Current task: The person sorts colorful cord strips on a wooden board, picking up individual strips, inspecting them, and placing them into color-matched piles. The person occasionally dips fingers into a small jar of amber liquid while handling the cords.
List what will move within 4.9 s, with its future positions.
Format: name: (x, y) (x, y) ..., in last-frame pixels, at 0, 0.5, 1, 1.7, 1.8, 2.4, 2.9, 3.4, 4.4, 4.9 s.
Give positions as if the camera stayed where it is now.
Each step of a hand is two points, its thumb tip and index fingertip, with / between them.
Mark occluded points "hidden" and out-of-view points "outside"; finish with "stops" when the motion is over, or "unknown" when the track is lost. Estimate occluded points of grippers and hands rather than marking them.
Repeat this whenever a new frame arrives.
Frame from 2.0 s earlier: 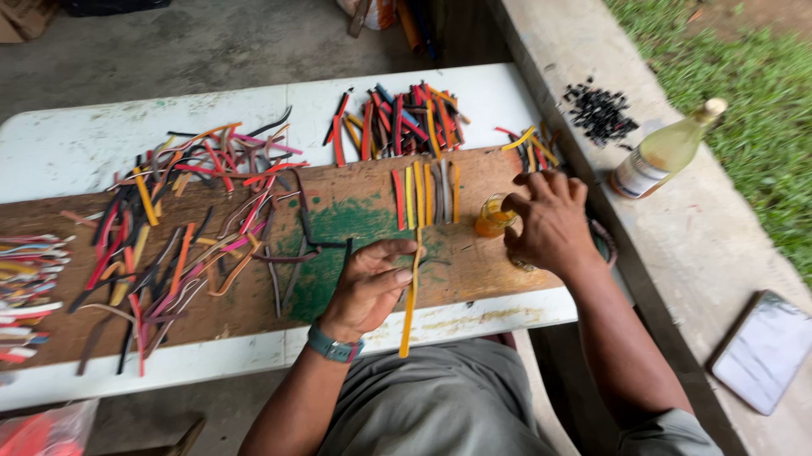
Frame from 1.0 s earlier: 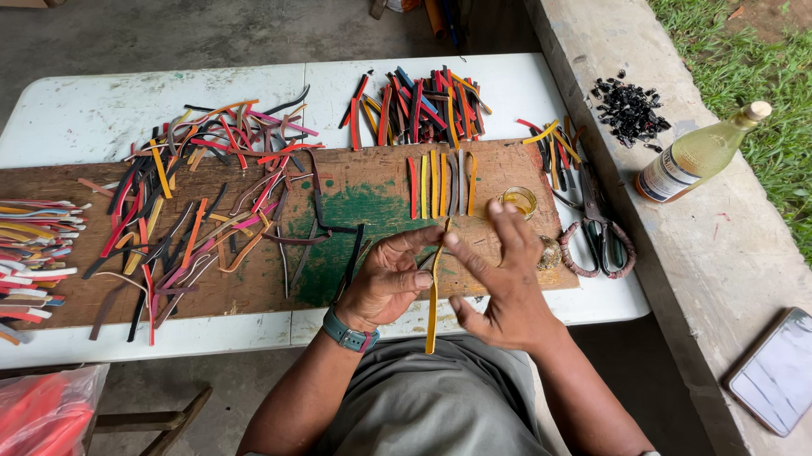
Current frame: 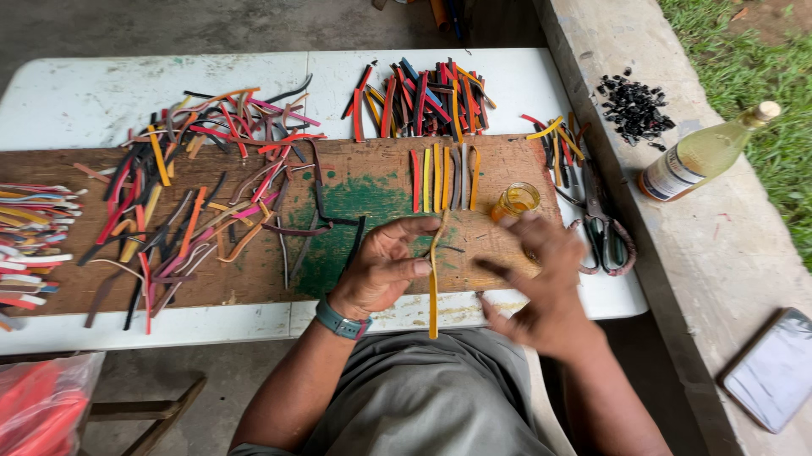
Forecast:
yellow cord strip: (434, 272) (425, 265) (432, 252) (446, 256) (445, 256) (437, 235) (445, 240) (441, 221) (453, 226) (453, 219)
left hand: (423, 268)/(432, 225) (415, 266)/(412, 245) (421, 265)/(425, 228) (432, 269)/(441, 225) (430, 267)/(439, 224) (426, 254)/(425, 235) (430, 255)/(434, 220) (429, 257)/(428, 199) (435, 273)/(440, 206) (431, 275)/(439, 207)
right hand: (479, 301)/(476, 262) (499, 231)/(513, 203) (521, 247)/(534, 223) (471, 322)/(453, 264) (478, 327)/(457, 287) (503, 309)/(458, 258) (464, 312)/(450, 258) (452, 314)/(446, 254) (471, 319)/(452, 260) (454, 335)/(447, 284)

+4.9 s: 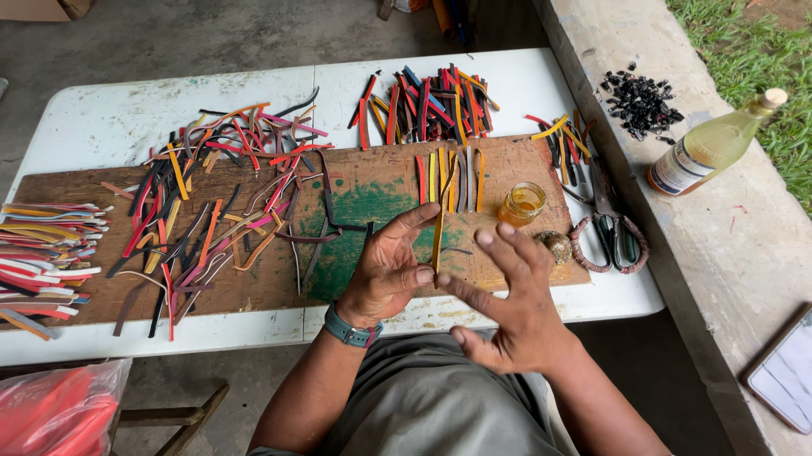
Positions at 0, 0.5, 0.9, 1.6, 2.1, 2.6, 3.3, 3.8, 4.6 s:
yellow cord strip: (440, 218) (407, 191) (411, 178) (400, 189) stops
tan cord strip: (260, 247) (260, 247) (260, 247) (248, 241) (240, 236) (228, 244) (350, 229) (400, 247) (428, 252)
left hand: (429, 274)/(436, 207) (409, 227)/(404, 179) (411, 201)/(412, 167) (291, 184)/(283, 163) (274, 240)/(265, 223) (253, 244)/(247, 231) (371, 233)/(375, 215) (405, 242)/(409, 221) (429, 254)/(438, 218)
right hand: (454, 332)/(446, 282) (516, 268)/(525, 217) (552, 266)/(566, 220) (538, 267)/(554, 230) (516, 259)/(529, 226) (536, 238)/(546, 210) (527, 226)/(529, 212) (513, 237)/(513, 209) (513, 292)/(498, 225)

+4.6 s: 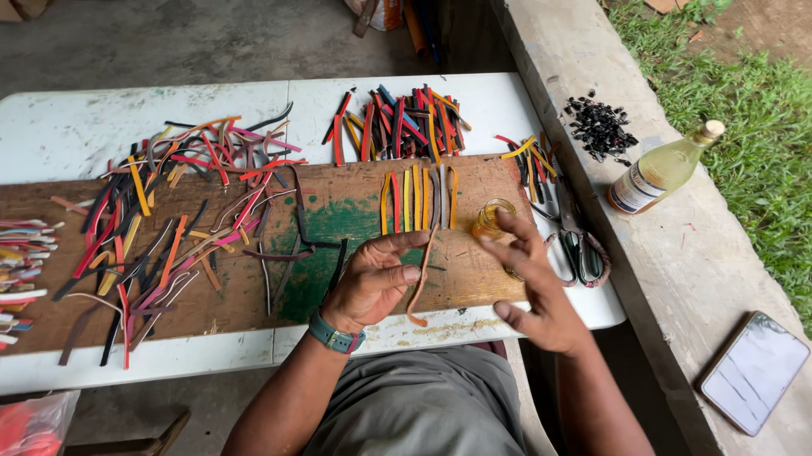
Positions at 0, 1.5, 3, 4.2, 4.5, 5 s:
tan cord strip: (422, 274) (427, 278) (425, 262) (415, 245) (414, 244) (416, 233)
left hand: (414, 272)/(423, 236) (421, 277)/(431, 244) (416, 265)/(420, 238) (406, 270)/(409, 218) (406, 274)/(411, 214) (419, 260)/(411, 197)
right hand: (498, 311)/(483, 244) (457, 312)/(448, 261) (470, 328)/(442, 256) (515, 232)/(515, 217) (506, 229)/(506, 214) (456, 327)/(424, 249)

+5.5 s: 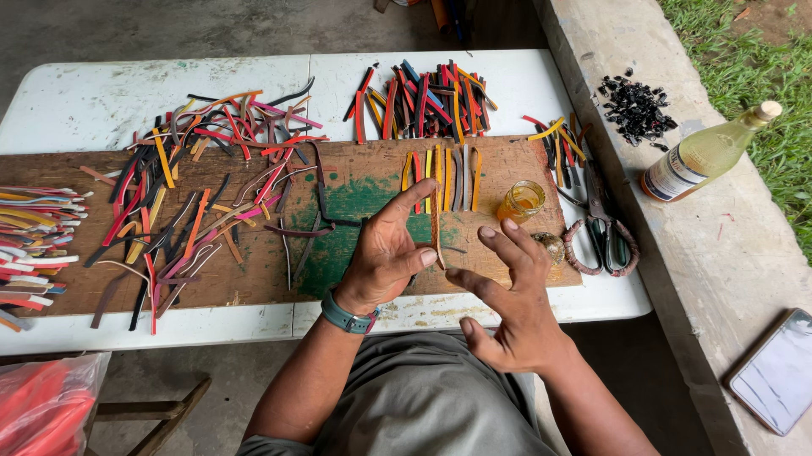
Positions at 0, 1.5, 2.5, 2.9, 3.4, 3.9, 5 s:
tan cord strip: (436, 224) (438, 236) (442, 255) (442, 249) (414, 219) (390, 182) (393, 180)
left hand: (433, 251)/(433, 182) (418, 275)/(413, 202) (426, 283)/(423, 193) (427, 287)/(421, 195) (414, 257)/(399, 180) (389, 199)/(400, 146) (396, 199)/(390, 159)
right hand: (458, 318)/(449, 266) (527, 218)/(533, 203) (473, 347)/(452, 306) (472, 348)/(456, 311) (494, 301)/(500, 243) (550, 273)/(576, 221) (520, 269)/(542, 223)

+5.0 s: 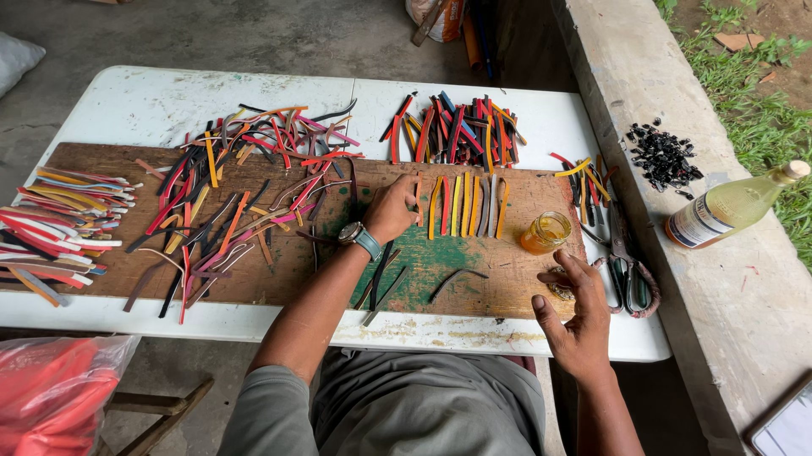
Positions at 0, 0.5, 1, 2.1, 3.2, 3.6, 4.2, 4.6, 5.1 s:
pinkish-red cord strip: (304, 193) (304, 193) (304, 193) (258, 171) (482, 282) (483, 285) (478, 289) (467, 273) (462, 271)
left hand: (418, 218)/(416, 179) (395, 217)/(413, 194) (264, 200)/(267, 184) (263, 183)/(262, 170) (476, 286)/(493, 246) (477, 289)/(496, 248) (475, 289)/(492, 250) (461, 277)/(471, 245) (448, 292)/(464, 242)
right hand: (537, 297)/(562, 253) (532, 298)/(556, 256) (517, 298)/(535, 254) (520, 257)/(531, 234) (523, 319)/(517, 250) (518, 311)/(523, 244) (507, 312)/(511, 251) (547, 269)/(554, 244) (551, 248)/(558, 235)

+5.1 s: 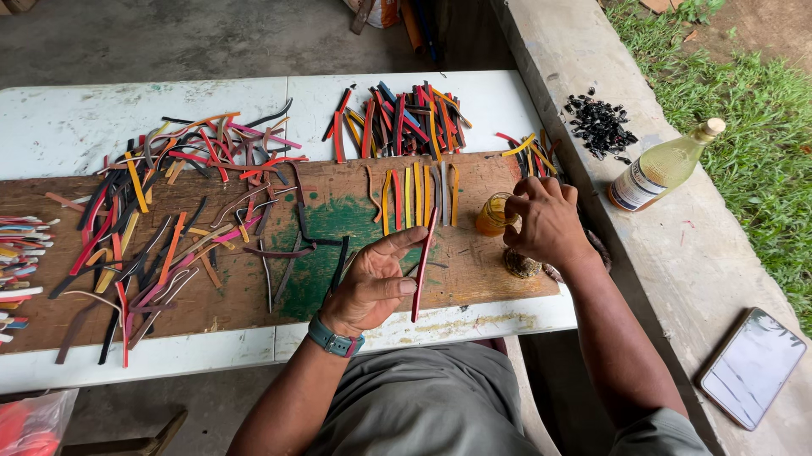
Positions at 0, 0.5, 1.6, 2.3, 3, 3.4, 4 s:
pinkish-red cord strip: (422, 265) (433, 259) (415, 252) (438, 245) (436, 244) (432, 242) (430, 252)
right hand: (510, 230)/(516, 216) (454, 312)/(445, 252) (499, 236)/(506, 209) (483, 324)/(473, 263) (458, 329)/(442, 283) (450, 353)/(435, 314) (451, 308)/(445, 256)

